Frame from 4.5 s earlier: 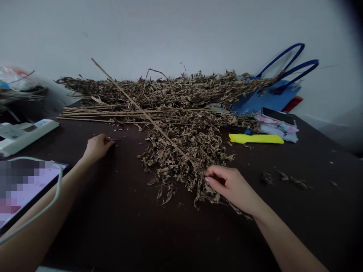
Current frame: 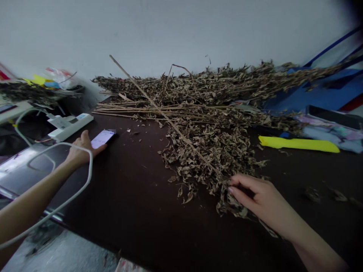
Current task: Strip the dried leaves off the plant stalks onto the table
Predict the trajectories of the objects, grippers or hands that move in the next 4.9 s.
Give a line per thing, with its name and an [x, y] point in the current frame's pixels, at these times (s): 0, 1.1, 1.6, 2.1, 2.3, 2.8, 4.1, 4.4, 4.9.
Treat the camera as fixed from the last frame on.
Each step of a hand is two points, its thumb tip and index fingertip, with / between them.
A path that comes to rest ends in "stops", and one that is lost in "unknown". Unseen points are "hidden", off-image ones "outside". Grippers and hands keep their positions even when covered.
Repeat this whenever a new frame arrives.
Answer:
long dried plant stalk: [183, 137] [182, 137] [180, 139] [176, 144] [179, 143] [185, 144] [178, 151] [175, 151] [182, 146]
smartphone with lit purple screen: [100, 141] [100, 130] stops
left hand: [108, 144]/[86, 132] [150, 166]/[149, 168] [128, 178]/[124, 184] unknown
right hand: [230, 188]/[233, 193] [231, 189]/[232, 193] [230, 189]/[231, 194] [226, 192]/[227, 198] [228, 191]/[229, 197] [232, 189]/[230, 193] [228, 193]/[227, 195] [230, 191]/[229, 193] [234, 185]/[231, 188]

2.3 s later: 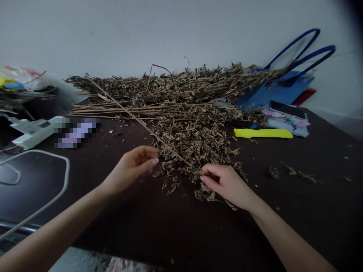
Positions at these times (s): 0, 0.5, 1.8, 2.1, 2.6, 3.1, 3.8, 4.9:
long dried plant stalk: [159, 139] [164, 139] [158, 147] [156, 146] [161, 141] [160, 142] [154, 140] [157, 138]
left hand: [157, 161]/[158, 154] [181, 149]/[180, 155] [182, 160]/[178, 162] [183, 162]/[178, 162] [189, 156]/[188, 157] [184, 152]/[183, 154] [183, 154]/[183, 154] [182, 153]/[182, 154]
right hand: [204, 177]/[205, 182] [207, 175]/[206, 179] [204, 179]/[205, 181] [206, 176]/[205, 179] [208, 171]/[207, 174] [211, 166]/[205, 166] [212, 162]/[209, 165] [208, 167]/[204, 166]

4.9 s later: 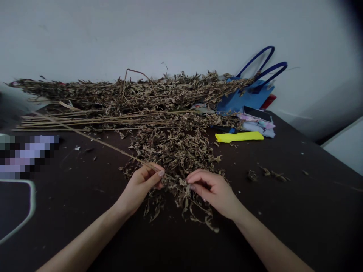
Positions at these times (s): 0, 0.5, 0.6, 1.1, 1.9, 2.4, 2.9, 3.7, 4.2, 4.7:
left hand: [163, 172]/[164, 172] [167, 177]/[167, 180] [168, 178]/[168, 181] [169, 178]/[169, 179] [167, 180]/[171, 179] [166, 175]/[169, 171] [162, 171]/[163, 172] [167, 177]/[170, 179] [158, 168]/[160, 169] [150, 162]/[151, 163]
right hand: [192, 185]/[188, 185] [189, 182]/[191, 184] [190, 181]/[192, 185] [203, 173]/[195, 169] [192, 185]/[187, 187] [193, 182]/[186, 183] [194, 185]/[184, 180] [198, 182]/[188, 178] [206, 171]/[197, 167] [202, 186]/[195, 181]

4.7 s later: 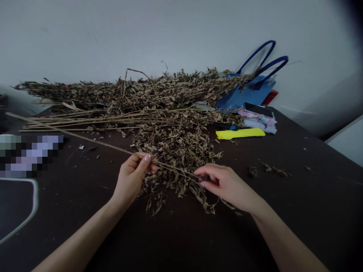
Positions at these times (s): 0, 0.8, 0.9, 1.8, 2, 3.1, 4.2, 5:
long dried plant stalk: [129, 153] [125, 153] [127, 153] [125, 153] [124, 153] [122, 157] [131, 158] [139, 157]
left hand: [151, 158]/[152, 159] [147, 154]/[149, 158] [147, 154]/[148, 158] [147, 154]/[148, 157] [147, 154]/[148, 156] [149, 156]/[151, 154] [153, 160]/[157, 156] [158, 165]/[161, 162]
right hand: [203, 181]/[195, 176] [203, 172]/[199, 174] [203, 172]/[199, 174] [209, 162]/[204, 161] [211, 160]/[205, 155] [200, 177]/[191, 167] [196, 175]/[186, 172] [199, 174]/[191, 173]

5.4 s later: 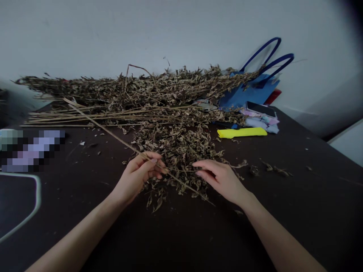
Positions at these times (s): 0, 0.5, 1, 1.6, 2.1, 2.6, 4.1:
long dried plant stalk: [141, 153] [145, 157] [150, 159] [152, 161] [152, 161] [158, 167] [160, 171]
left hand: [158, 160]/[161, 158] [166, 167]/[168, 165] [172, 172]/[174, 171] [171, 170]/[172, 170] [170, 171]/[173, 170] [177, 178]/[180, 180] [181, 183]/[179, 185]
right hand: [199, 172]/[192, 167] [206, 165]/[207, 176] [201, 169]/[205, 180] [201, 165]/[194, 163] [186, 193]/[182, 194] [195, 178]/[196, 190] [188, 181]/[186, 186]

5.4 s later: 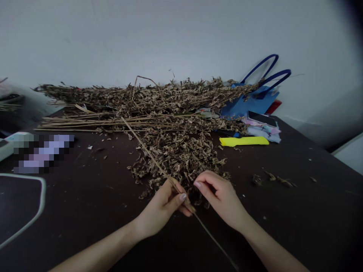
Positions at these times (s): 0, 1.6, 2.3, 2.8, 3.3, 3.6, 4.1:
long dried plant stalk: [169, 178] [246, 162] [355, 189] hidden hidden hidden hidden
left hand: [188, 192]/[183, 195] [168, 178]/[169, 182] [177, 211]/[181, 212] [179, 209]/[183, 212] [151, 161]/[154, 159] [146, 158]/[147, 148] [142, 146]/[143, 140]
right hand: [198, 184]/[196, 189] [249, 167]/[246, 170] [350, 199]/[338, 195] unknown

